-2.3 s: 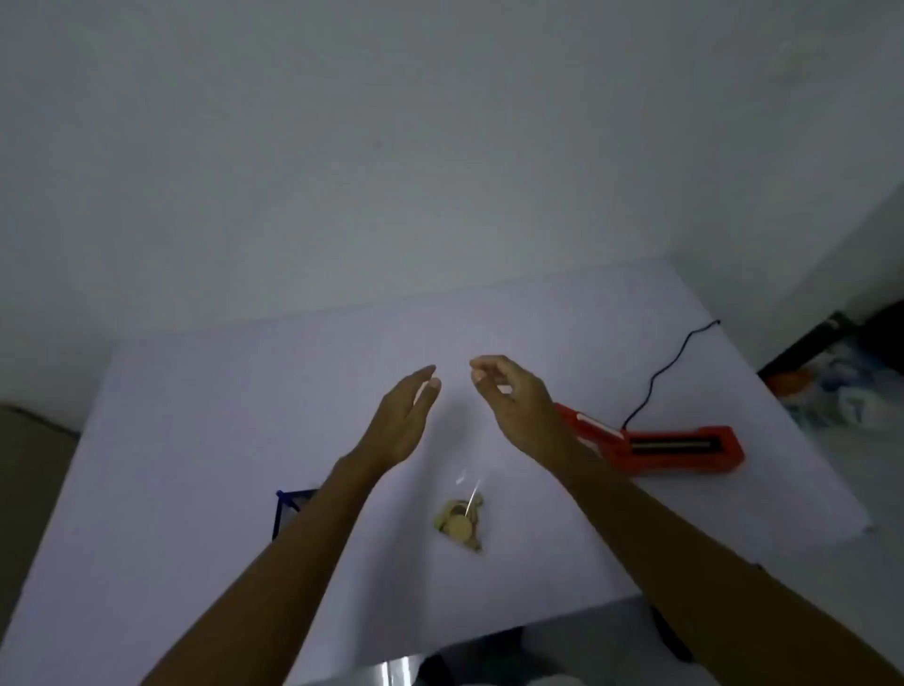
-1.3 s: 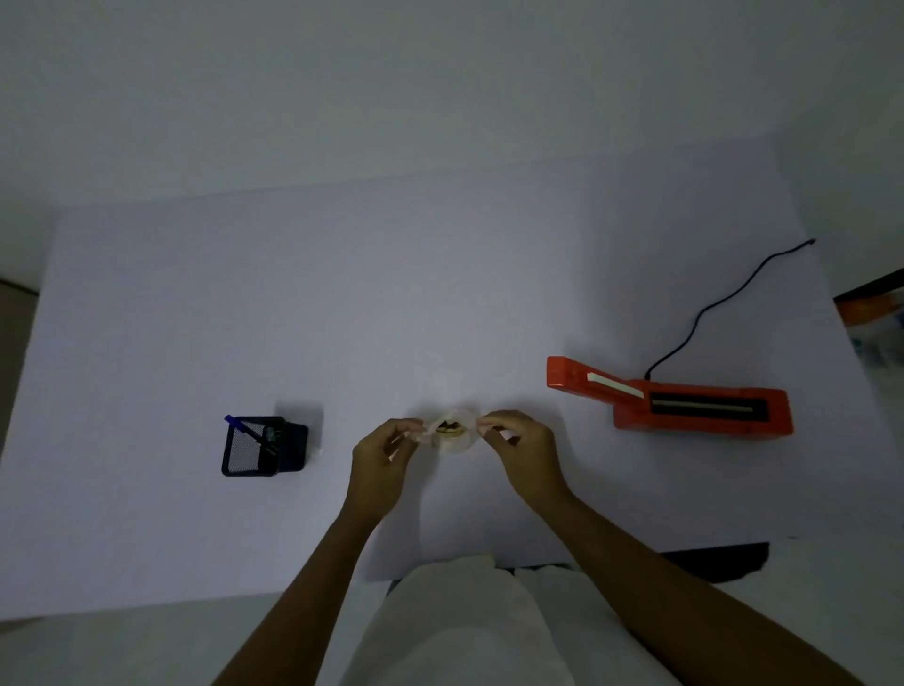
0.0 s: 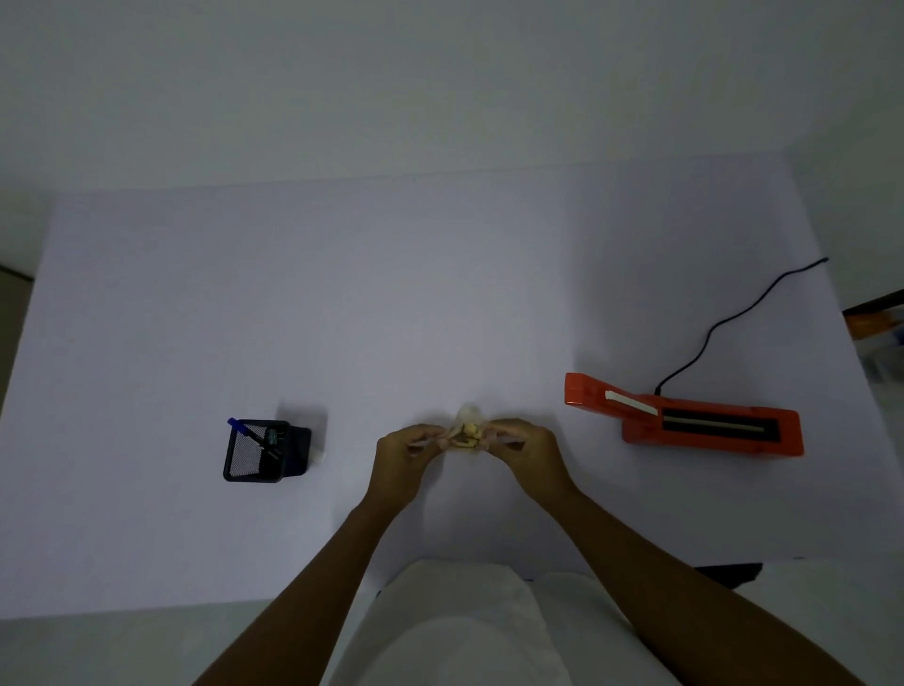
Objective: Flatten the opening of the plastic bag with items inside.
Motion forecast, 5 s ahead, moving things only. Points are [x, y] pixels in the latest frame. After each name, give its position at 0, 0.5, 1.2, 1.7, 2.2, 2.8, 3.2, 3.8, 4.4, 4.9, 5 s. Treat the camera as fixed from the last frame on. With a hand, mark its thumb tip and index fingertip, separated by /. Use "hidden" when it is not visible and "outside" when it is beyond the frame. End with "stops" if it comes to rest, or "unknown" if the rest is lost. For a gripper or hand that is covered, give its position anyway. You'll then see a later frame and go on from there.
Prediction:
clear plastic bag with wooden pieces: [466, 433] [464, 445] [466, 448] [463, 443] [463, 446] [461, 451] [458, 454] [471, 450] [462, 419] [459, 430] [458, 426]
left hand: [444, 443]/[447, 434] [434, 442]/[442, 441] [445, 439]/[439, 450] [444, 432]/[438, 449] [445, 435]/[437, 451] [438, 436]/[433, 451] [440, 438]/[430, 455] [483, 449]/[470, 444] [512, 462]/[466, 444] [508, 471]/[468, 439] [505, 473]/[466, 440]
right hand: [486, 445]/[485, 428] [496, 441]/[492, 440] [489, 440]/[495, 451] [487, 440]/[499, 455] [466, 405]/[459, 413] [457, 405]/[448, 415] [455, 406]/[443, 420] [457, 400]/[443, 413] [500, 352]/[483, 361] [450, 391]/[432, 402] [455, 383]/[438, 394]

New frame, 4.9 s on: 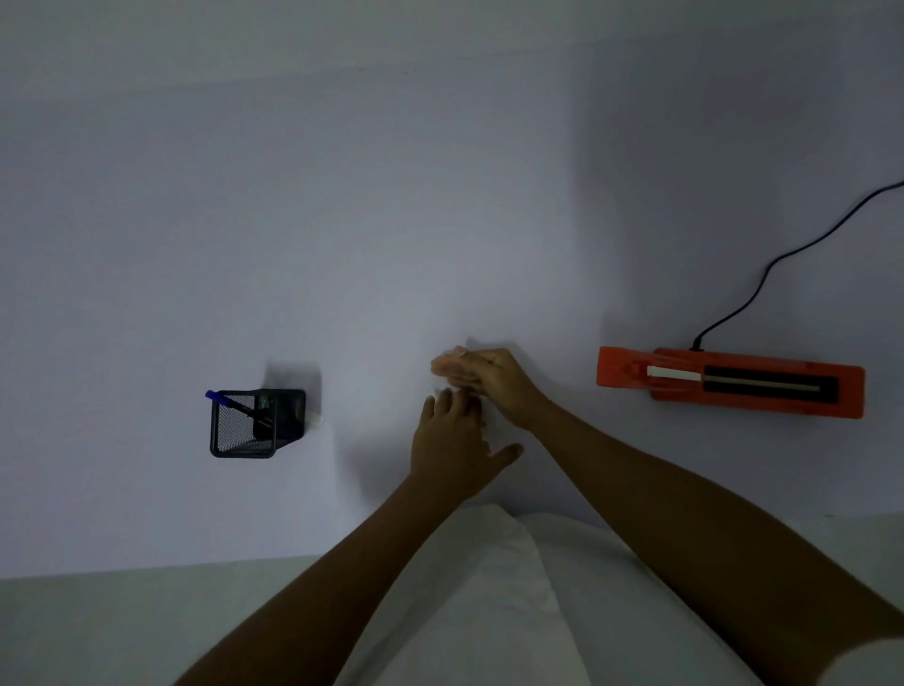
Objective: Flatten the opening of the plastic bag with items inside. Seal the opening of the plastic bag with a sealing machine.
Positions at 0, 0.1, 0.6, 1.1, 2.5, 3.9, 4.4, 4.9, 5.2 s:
clear plastic bag with wooden pieces: [468, 393] [466, 389] [466, 386] [479, 386] [477, 400] [530, 475] [690, 490] [772, 452] [788, 436]
left hand: [523, 442]/[478, 400] [520, 443]/[475, 401] [516, 450]/[476, 406] [510, 448]/[474, 409] [497, 436]/[476, 404] [508, 451]/[530, 461] [675, 462]/[684, 471] [749, 427]/[758, 433] [761, 412]/[765, 416]
right hand: [457, 351]/[437, 361] [462, 340]/[443, 351] [498, 358]/[471, 359] [519, 346]/[494, 350] [496, 412]/[501, 415] [560, 466]/[544, 465] [712, 485]/[693, 481] [812, 440]/[776, 444] [834, 419]/[794, 432]

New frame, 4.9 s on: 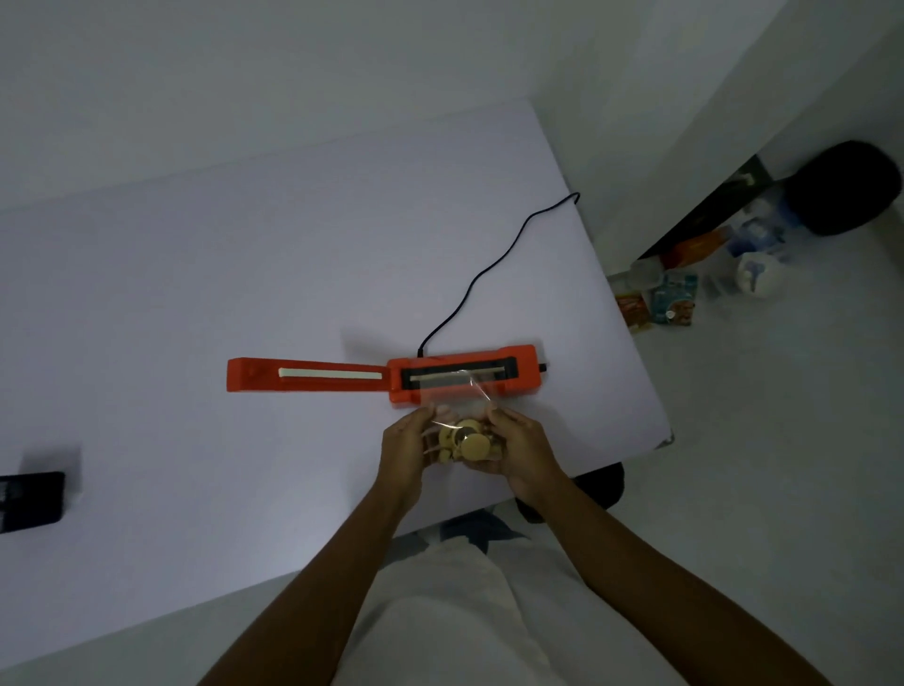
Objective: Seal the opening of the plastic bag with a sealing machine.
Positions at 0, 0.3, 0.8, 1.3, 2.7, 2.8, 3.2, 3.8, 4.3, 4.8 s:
clear plastic bag with wooden pieces: [462, 427] [469, 410] [466, 411] stops
left hand: [432, 409]/[451, 414] [439, 394]/[455, 399] [432, 396]/[447, 402] [431, 400]/[448, 407] [427, 400]/[442, 407] [427, 400]/[442, 407] [427, 400]/[443, 409] [334, 400]/[304, 373] [345, 387]/[320, 360] [368, 380]/[355, 350]
right hand: [486, 409]/[471, 420] [496, 387]/[475, 406] [493, 390]/[469, 407] [478, 393]/[471, 410] [491, 391]/[470, 414] [490, 390]/[469, 413] [477, 403]/[473, 411] stops

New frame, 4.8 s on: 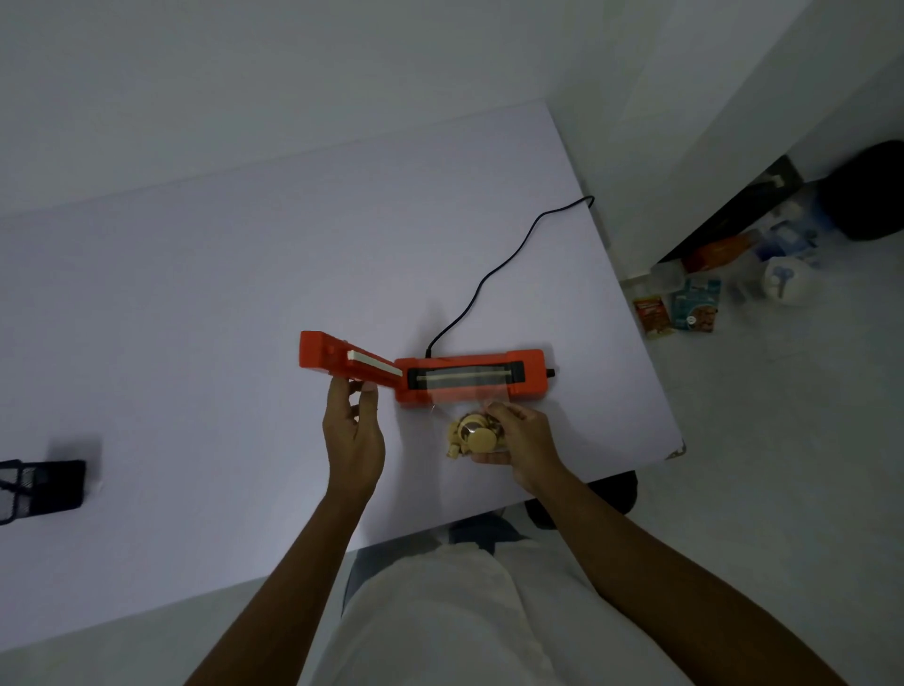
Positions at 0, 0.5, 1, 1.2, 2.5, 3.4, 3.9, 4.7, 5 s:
left hand: [368, 381]/[357, 351] [422, 380]/[414, 345] [450, 381]/[449, 343] [453, 381]/[453, 346] [463, 382]/[468, 369] [465, 381]/[468, 373] [467, 389]/[467, 356] [343, 385]/[344, 361] [332, 387]/[337, 370]

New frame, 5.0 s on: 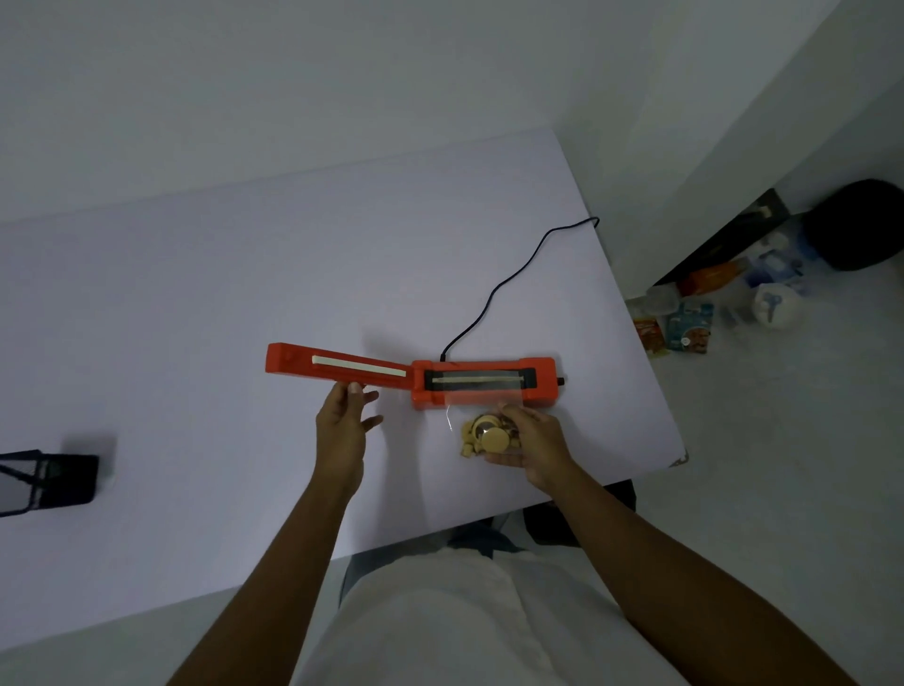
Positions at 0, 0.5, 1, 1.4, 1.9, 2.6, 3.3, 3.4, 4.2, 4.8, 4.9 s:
clear plastic bag with wooden pieces: [484, 424] [484, 426] [486, 423] [481, 416] [486, 400] [509, 381] [414, 444] [387, 450] [200, 503] [230, 464] [237, 466]
left hand: [356, 384]/[360, 369] [442, 417]/[446, 422] [464, 404]/[469, 419] [454, 385]/[464, 397] [453, 368]/[458, 384] [492, 350]/[502, 363] [372, 421]/[389, 426] [340, 432]/[355, 434] [157, 466]/[172, 469] [204, 465]/[194, 465] [208, 465]/[197, 464]
right hand: [498, 407]/[494, 417] [501, 405]/[491, 417] [539, 406]/[535, 402] [530, 401]/[537, 360] [528, 402]/[540, 357] [529, 401]/[538, 368] [446, 408]/[442, 414] [412, 420]/[409, 423] [222, 457]/[230, 466] [246, 454]/[264, 442] [255, 464]/[268, 452]

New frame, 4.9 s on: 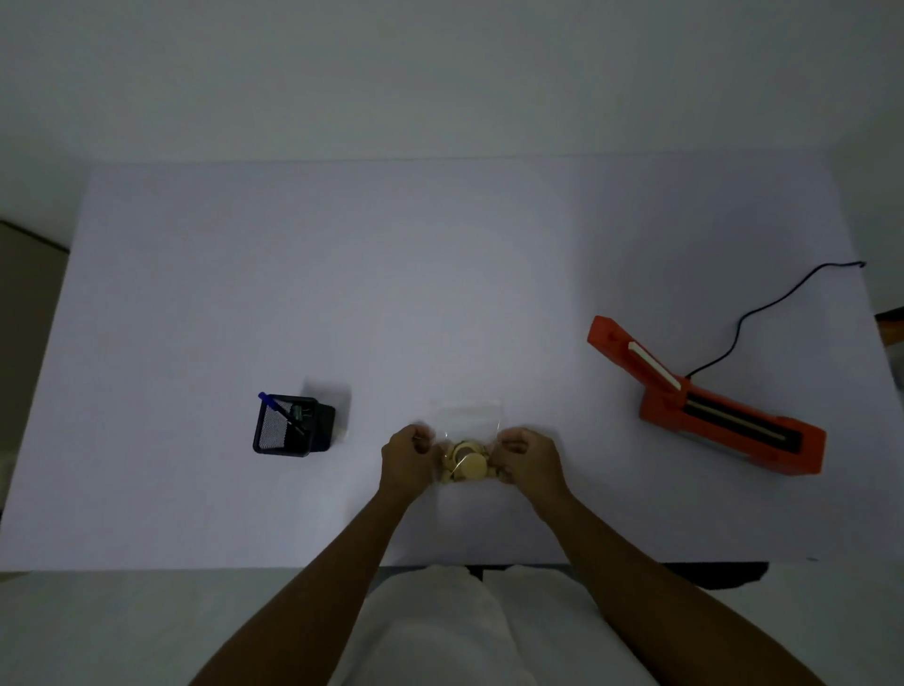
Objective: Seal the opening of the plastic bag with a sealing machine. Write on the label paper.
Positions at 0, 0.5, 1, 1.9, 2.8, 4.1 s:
blue marker pen: [280, 410] [280, 410] [280, 410] [312, 390] [339, 426] [375, 443]
black mesh pen holder: [294, 426] [294, 426] [294, 426] [259, 401] [249, 403] [249, 403]
left hand: [448, 444]/[435, 440] [401, 417]/[391, 408] [244, 414]/[246, 405] [208, 406]/[220, 420] [284, 446]/[268, 485] [293, 461]/[298, 443]
right hand: [490, 454]/[498, 443] [472, 417]/[478, 416] [287, 407]/[289, 409] [320, 374]/[327, 360] [331, 423]/[311, 423] [355, 433]/[343, 442]

